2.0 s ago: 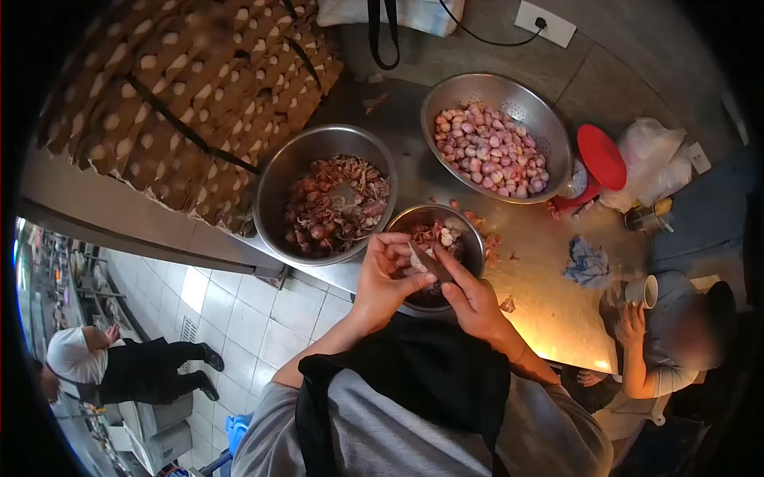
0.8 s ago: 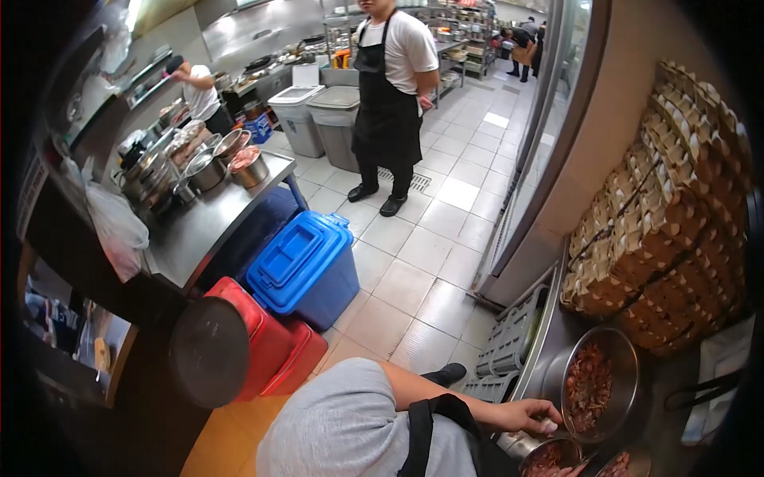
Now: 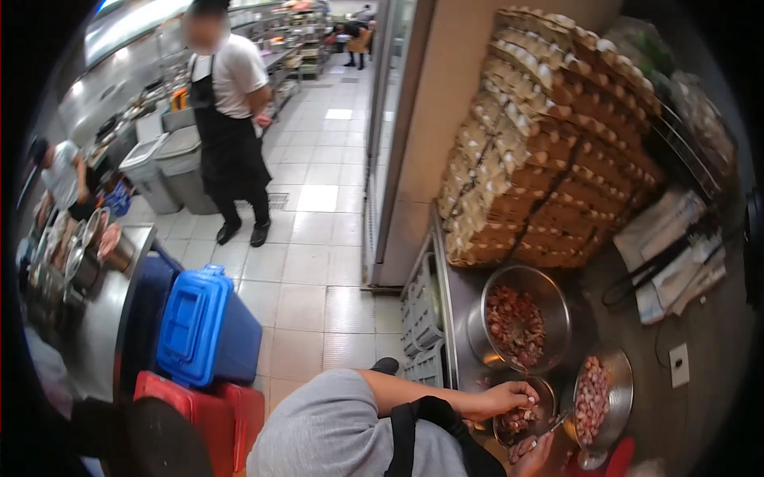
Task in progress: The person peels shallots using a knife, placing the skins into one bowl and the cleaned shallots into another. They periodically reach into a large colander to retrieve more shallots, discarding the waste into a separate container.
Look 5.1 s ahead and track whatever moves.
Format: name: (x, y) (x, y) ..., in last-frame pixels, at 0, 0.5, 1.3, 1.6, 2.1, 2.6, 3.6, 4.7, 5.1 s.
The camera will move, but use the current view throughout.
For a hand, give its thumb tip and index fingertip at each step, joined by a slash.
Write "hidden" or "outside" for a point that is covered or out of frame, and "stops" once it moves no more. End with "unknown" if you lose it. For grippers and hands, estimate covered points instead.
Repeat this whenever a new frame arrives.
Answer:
small paring knife: (555, 423) (559, 439) (564, 426) (559, 418) (562, 428) (554, 422) (560, 430) (556, 422) (556, 428)
small pale pink shallot: (529, 399) (543, 406) (563, 415) (555, 414) stops
left hand: (533, 402)/(535, 401) (551, 412)/(553, 411) (558, 418)/(564, 410) (553, 420)/(560, 410) (559, 417)/(562, 412) (548, 417)/(556, 412) (557, 412)/(562, 407) (551, 412)/(558, 409) (554, 414)/(559, 412)
right hand: (548, 434)/(539, 439) (551, 447)/(550, 437) (555, 438)/(572, 425) (549, 437)/(564, 425) (555, 441)/(562, 429) (545, 440)/(556, 426) stops

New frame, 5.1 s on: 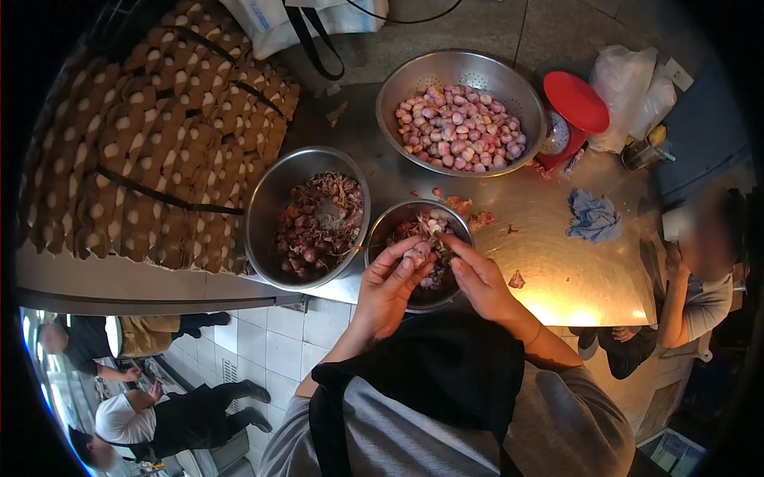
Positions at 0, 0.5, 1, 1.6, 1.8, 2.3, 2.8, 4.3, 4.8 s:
small paring knife: (444, 244) (422, 254) (422, 256) (429, 248) (419, 256) (429, 262) (424, 263) (468, 237) (463, 234)
small pale pink shallot: (415, 256) (413, 256) (410, 257) (412, 249) (411, 250) (395, 243) (388, 246) hidden hidden
left hand: (407, 259)/(414, 241) (414, 261)/(412, 236) (411, 260)/(407, 243) (409, 258)/(410, 241) (410, 257)/(408, 238) (399, 254)/(392, 235) (394, 255)/(384, 239) (428, 257)/(428, 246) (432, 252)/(434, 240)
right hand: (454, 263)/(443, 239) (446, 277)/(435, 248) (443, 280)/(434, 250) (446, 274)/(436, 250) (443, 279)/(431, 254) (448, 282)/(431, 255) (449, 288)/(448, 242) (478, 259)/(480, 232) (474, 258)/(476, 231)

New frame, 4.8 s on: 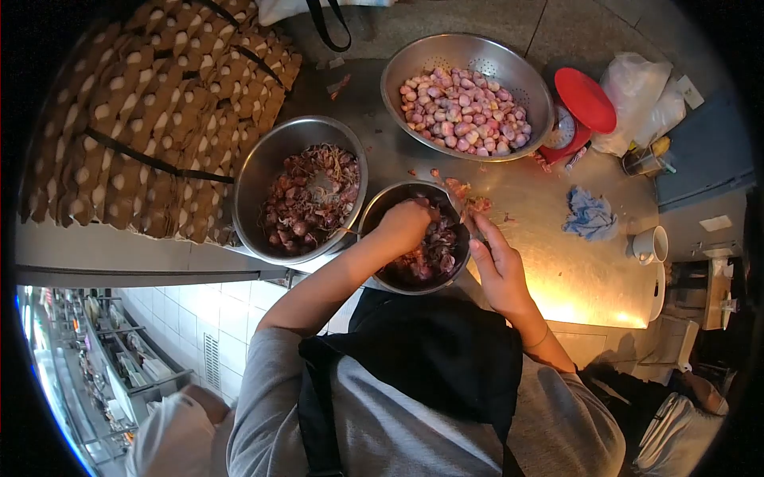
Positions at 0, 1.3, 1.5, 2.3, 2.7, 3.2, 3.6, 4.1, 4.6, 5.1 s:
small paring knife: (464, 216) (431, 229) (448, 220) (448, 218) (451, 215) (446, 207) (450, 216) (398, 242) (423, 254) (430, 230)
purple shallot: hidden hidden hidden hidden hidden hidden (315, 170) (372, 221) (404, 221) (415, 238)
left hand: (427, 233)/(429, 221) (414, 229)/(414, 221) (411, 226)/(409, 216) (297, 195)/(282, 173) (315, 210)/(315, 192) (329, 200)/(329, 184) (319, 173)/(320, 168) (360, 228)/(369, 205) (390, 227)/(394, 206) (411, 252)/(411, 231)
right hand: (474, 243)/(478, 215) (449, 258)/(434, 229) (456, 248)/(448, 218) (460, 237)/(442, 225) (463, 233)/(445, 225) (456, 230)/(441, 222) (454, 236)/(450, 215) (401, 274)/(404, 240) (431, 283)/(435, 243) (429, 249)/(427, 222)

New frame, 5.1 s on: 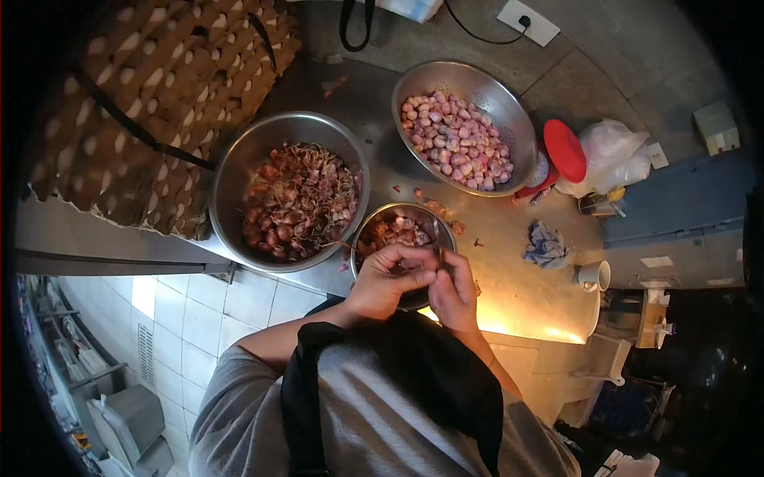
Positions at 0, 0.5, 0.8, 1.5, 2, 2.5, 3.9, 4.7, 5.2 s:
small paring knife: (441, 256) (435, 257) (429, 277) (447, 250) (438, 252) (438, 255) (433, 261) (439, 253) (423, 264)
purple shallot: (431, 264) (418, 251) (418, 256) (433, 263) (429, 264) (421, 258) (413, 249) stops
left hand: (426, 276)/(427, 256) (413, 257)/(413, 232) (414, 262)/(413, 243) (418, 263)/(418, 251) (425, 268)/(423, 236) (423, 262)/(425, 243) (412, 254)/(410, 238) (404, 250)/(414, 234) (406, 250)/(412, 232)
right hand: (439, 274)/(437, 249) (441, 287)/(440, 253) (431, 300)/(434, 266) (451, 277)/(443, 264) (443, 281)/(442, 262) (451, 278)/(438, 260) (438, 289)/(434, 254) (442, 281)/(438, 251) (429, 289)/(435, 255)

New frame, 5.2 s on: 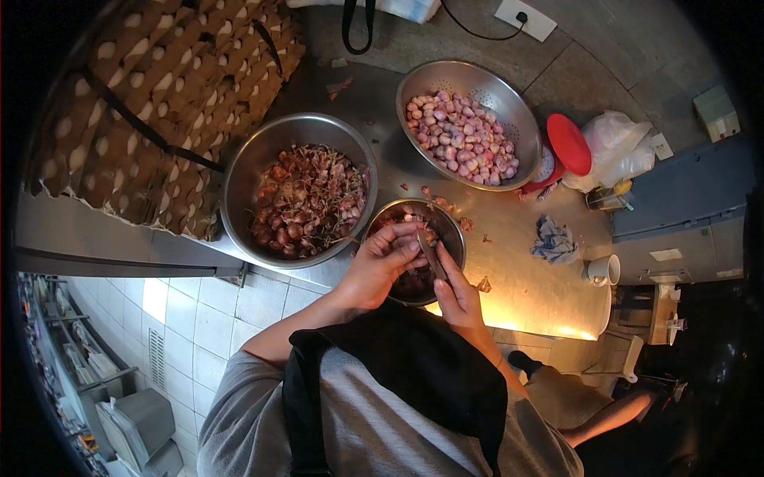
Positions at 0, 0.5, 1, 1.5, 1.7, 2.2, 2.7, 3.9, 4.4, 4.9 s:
small paring knife: (431, 256) (455, 234) (440, 246) (436, 254) (434, 253) (439, 254) (449, 241) (433, 248) (441, 248) (437, 254)
left hand: (414, 243)/(420, 225) (424, 254)/(430, 236) (417, 244)/(427, 231) (421, 249)/(425, 235) (420, 251)/(423, 237) (423, 254)/(424, 237) (426, 256)/(430, 237) (421, 249)/(430, 228) (422, 247)/(426, 227) (425, 256)/(425, 226)
right hand: (437, 281)/(443, 248) (456, 259)/(450, 238) (449, 278)/(444, 246) (444, 277)/(440, 247) (443, 275)/(444, 244) (445, 277)/(446, 244) (454, 271)/(450, 243) (441, 275)/(444, 242) (448, 274)/(445, 244) (448, 279)/(448, 246)

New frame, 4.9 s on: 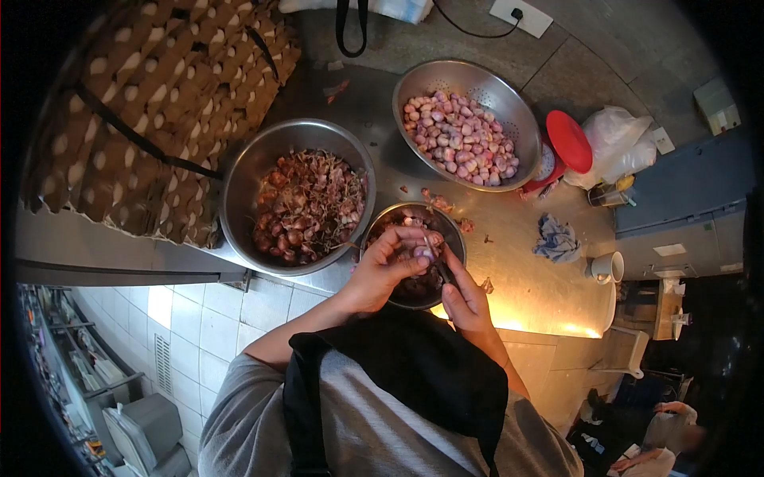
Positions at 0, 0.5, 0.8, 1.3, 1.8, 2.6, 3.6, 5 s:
small paring knife: (436, 259) (437, 261) (444, 254) (441, 260) (454, 248) (443, 243) (428, 257) (462, 240)
left hand: (423, 261)/(423, 231) (425, 264)/(412, 220) (426, 263)/(411, 221) (428, 259)/(413, 220) (421, 249)/(424, 231) (415, 243)/(428, 238) (411, 249)/(410, 244) (415, 250)/(424, 241)
right hand: (447, 283)/(447, 250) (448, 287)/(442, 257) (449, 280)/(443, 253) (451, 282)/(444, 254) (458, 272)/(451, 248) (449, 273)/(445, 245) (436, 287)/(435, 253) (462, 267)/(465, 241)

